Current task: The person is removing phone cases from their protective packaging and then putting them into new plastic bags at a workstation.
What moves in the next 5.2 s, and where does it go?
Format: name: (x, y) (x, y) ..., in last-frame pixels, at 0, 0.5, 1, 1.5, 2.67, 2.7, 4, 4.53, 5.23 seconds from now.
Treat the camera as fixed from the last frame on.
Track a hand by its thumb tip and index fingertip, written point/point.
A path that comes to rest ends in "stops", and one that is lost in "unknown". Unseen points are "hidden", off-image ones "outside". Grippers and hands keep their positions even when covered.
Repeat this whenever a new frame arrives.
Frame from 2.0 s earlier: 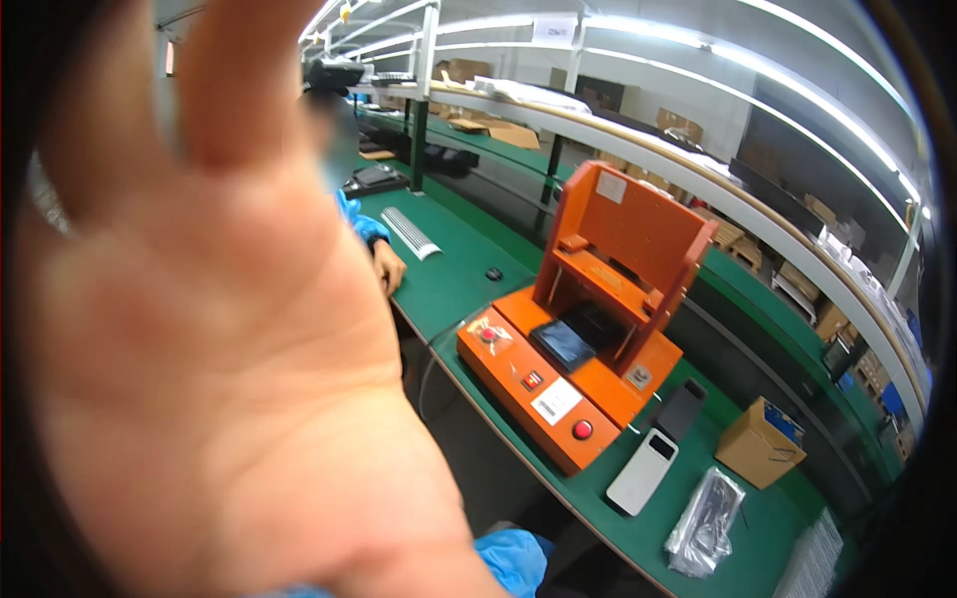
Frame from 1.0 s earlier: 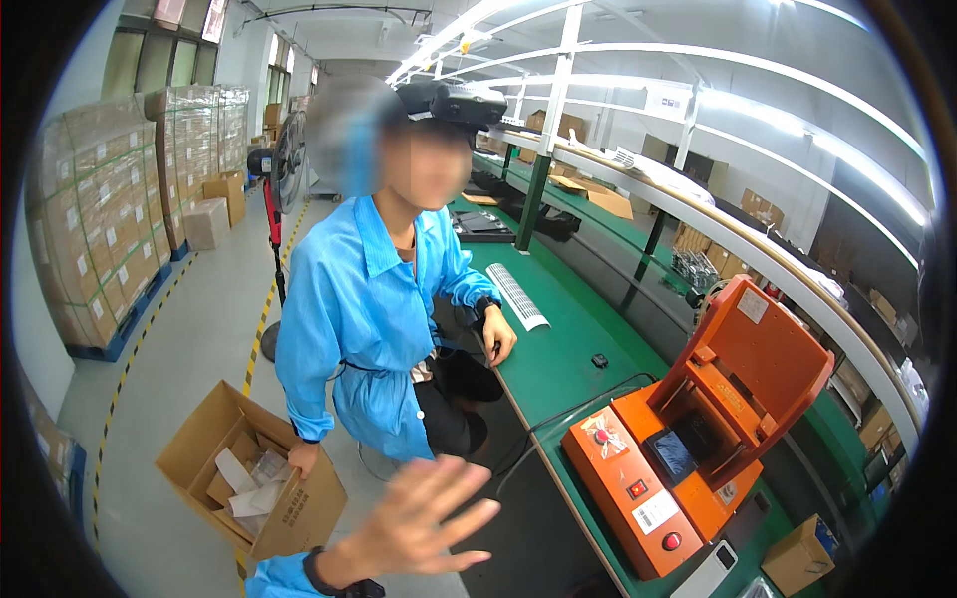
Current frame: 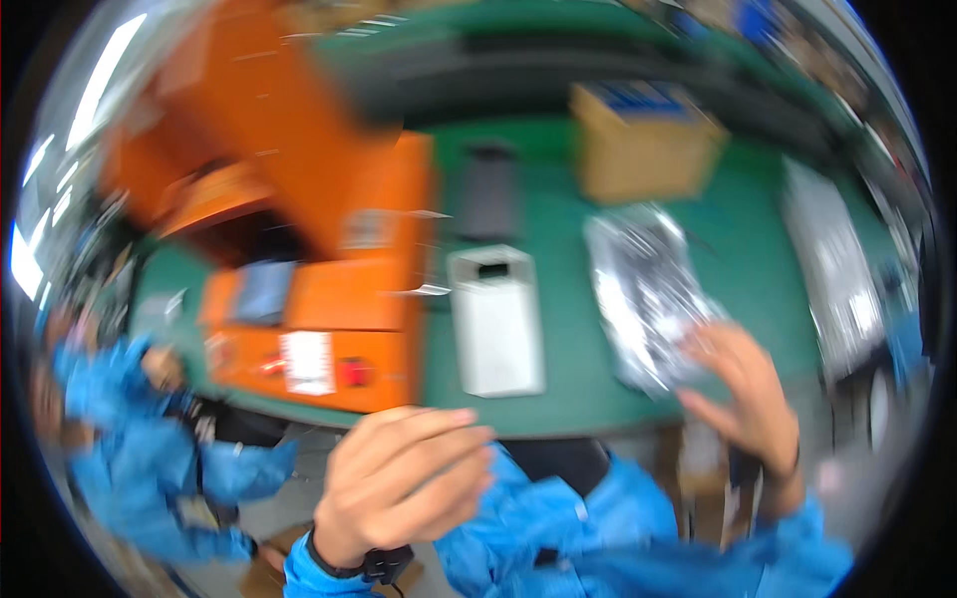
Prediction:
stack of dark gray phone cases: (652, 296) (652, 296) (666, 294) (660, 299) (726, 298) (731, 296) (778, 360) (826, 306) (798, 329)
bunch of clear plastic sleeves: (652, 296) (652, 296) (662, 298) (657, 298) (725, 293) (730, 291) (777, 360) (829, 308) (799, 334)
left hand: (481, 462)/(482, 457) (645, 416)/(651, 395) (645, 432)/(649, 416) (643, 414)/(648, 369) (633, 414)/(659, 367) (632, 414)/(659, 367) (705, 392)/(723, 392) (728, 377)/(754, 340) (770, 331)/(773, 307)
right hand: (688, 400)/(691, 351) (653, 300)/(718, 235) (648, 320)/(704, 251) (659, 325)/(695, 254) (727, 301)/(714, 285) (732, 300)/(719, 285) (837, 364)/(822, 324) (823, 332)/(829, 300) (800, 336)/(809, 314)

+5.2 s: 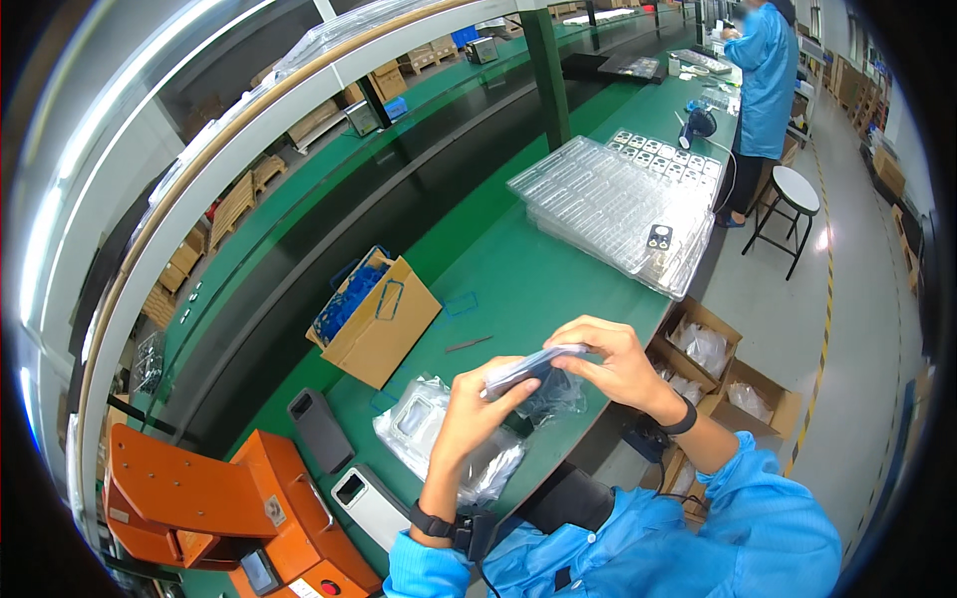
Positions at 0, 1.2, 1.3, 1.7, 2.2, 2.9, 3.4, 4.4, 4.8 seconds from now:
stack of dark gray phone cases: (538, 377) (516, 360) (521, 348) (519, 359) (535, 324) (552, 332) (541, 328) (534, 343) (537, 353)
bunch of clear plastic sleeves: (541, 380) (522, 360) (525, 346) (520, 356) (525, 308) (540, 323) (530, 310) (554, 154) (584, 235)
left hand: (533, 383)/(526, 359) (519, 373)/(503, 344) (521, 371)/(504, 343) (493, 354)/(470, 330) (541, 350)/(512, 320) (560, 363)/(534, 324) (550, 364)/(529, 333) (553, 377)/(553, 360) (546, 375)/(539, 359)
right hand: (556, 367)/(550, 343) (533, 303)/(531, 299) (533, 296)/(532, 291) (517, 302)/(517, 297) (540, 257)/(540, 259) (558, 273)/(561, 264) (546, 253)/(545, 243) (599, 72)/(592, 64) (605, 166)/(601, 159)

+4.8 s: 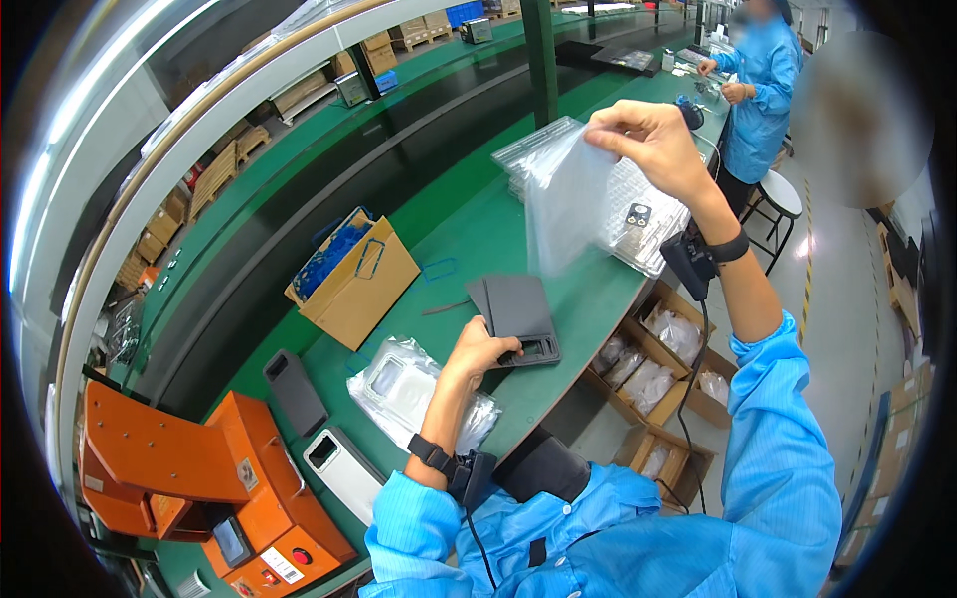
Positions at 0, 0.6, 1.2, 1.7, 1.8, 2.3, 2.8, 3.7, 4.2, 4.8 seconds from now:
bunch of clear plastic sleeves: (568, 199) (535, 280) (559, 406) (649, 437) (650, 440) (680, 478) (682, 495) hidden hidden hidden
left hand: (523, 341)/(517, 326) (525, 323)/(497, 274) (551, 377)/(561, 393) (647, 420)/(661, 423) (647, 421)/(662, 425) (574, 419)/(575, 421) (507, 449)/(513, 444) (471, 475)/(470, 467) (457, 435)/(416, 421) (451, 440)/(439, 432)
right hand: (593, 135)/(589, 129) (576, 213)/(572, 213) (599, 454)/(596, 426) (656, 456)/(656, 433) (661, 448)/(659, 428) (686, 478)/(691, 472) (674, 495)/(673, 498) (563, 424)/(562, 413) (449, 410)/(456, 357) (429, 424)/(451, 361)

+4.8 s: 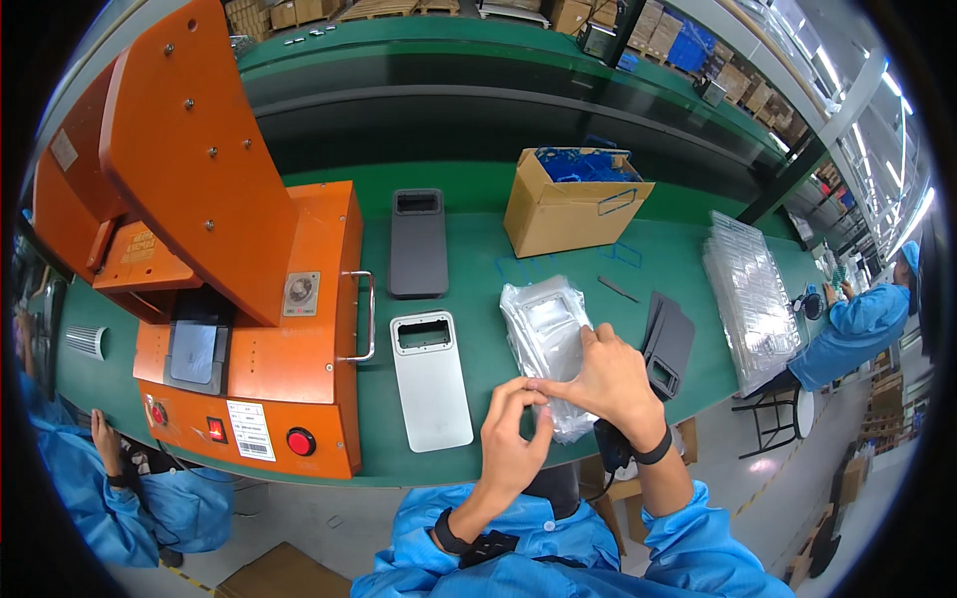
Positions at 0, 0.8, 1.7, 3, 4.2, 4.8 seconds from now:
stack of dark gray phone cases: (668, 344) (668, 344) (668, 344) (668, 344) (657, 330) (655, 314)
bundle of plastic-wrapped phone cases: (550, 353) (555, 356) (605, 325) (624, 430) (510, 425) (525, 402)
pile of plastic-wrapped phone cases: hidden hidden (555, 363) (538, 345) stops
left hand: (547, 413)/(544, 399) (539, 413)/(535, 385) (560, 419)/(557, 390) (565, 405)/(585, 373) (520, 436)/(503, 416) (538, 426)/(519, 404)
right hand: (537, 384)/(592, 342) (560, 384)/(594, 328) (611, 362)/(615, 349) (693, 450)/(700, 425) (625, 340)/(678, 300) (633, 339)/(670, 320)

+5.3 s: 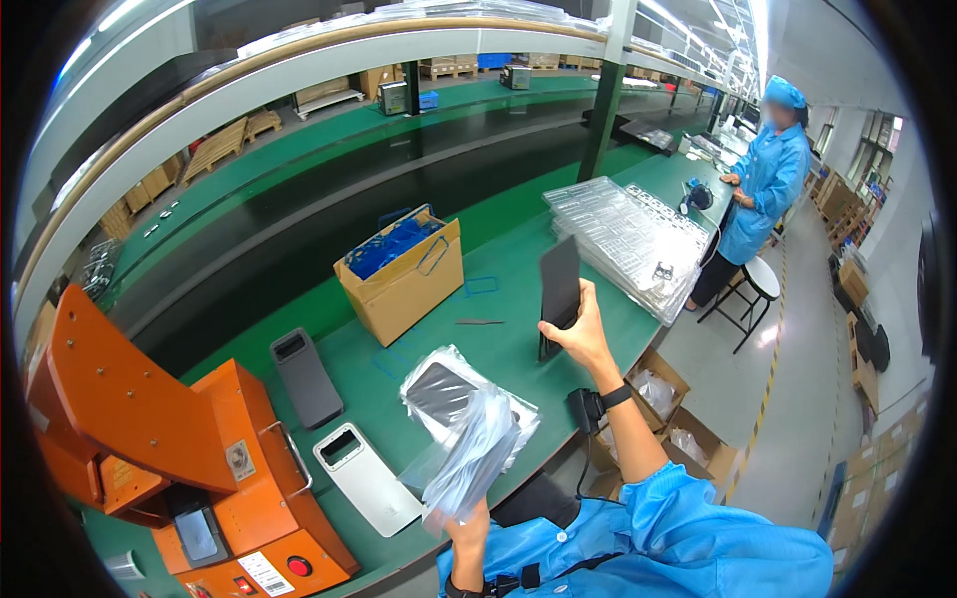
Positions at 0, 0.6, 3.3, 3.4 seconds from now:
stack of dark gray phone cases: (559, 296) (555, 312) (609, 316) (609, 316)
bundle of plastic-wrapped phone cases: (471, 456) (456, 473) (504, 445) (480, 490)
left hand: (484, 475)/(462, 464) (481, 478)/(462, 472) (513, 485)/(506, 474) (512, 501)/(510, 493)
right hand: (534, 329)/(563, 285) (531, 333)/(573, 280) (507, 445)/(480, 421) (482, 467)/(454, 442)

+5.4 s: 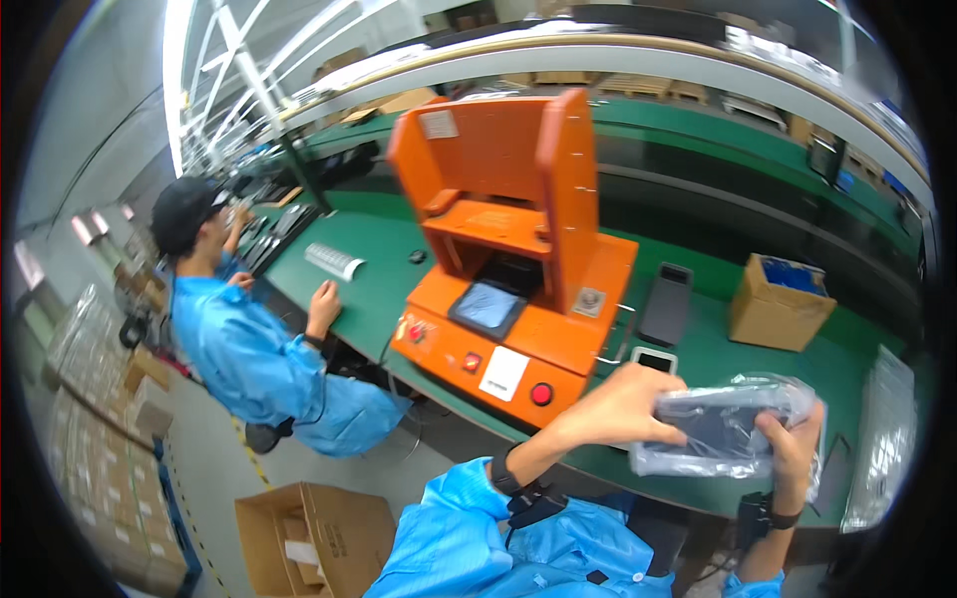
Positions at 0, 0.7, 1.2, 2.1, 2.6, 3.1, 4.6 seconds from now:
bundle of plastic-wrapped phone cases: (727, 431) (743, 408) (719, 419) (708, 424) (709, 417) (719, 414) (736, 418)
left hand: (677, 439)/(677, 407) (731, 406)/(733, 385) (709, 431)/(718, 385) (712, 424)/(716, 408) (717, 430)/(718, 402) (718, 452)/(719, 398) (718, 458)/(722, 404)
right hand: (753, 421)/(763, 407) (763, 421)/(785, 369) (740, 418)/(747, 399) (745, 414)/(755, 400) (746, 415)/(760, 394) (758, 406)/(770, 389) (777, 413)/(791, 397)

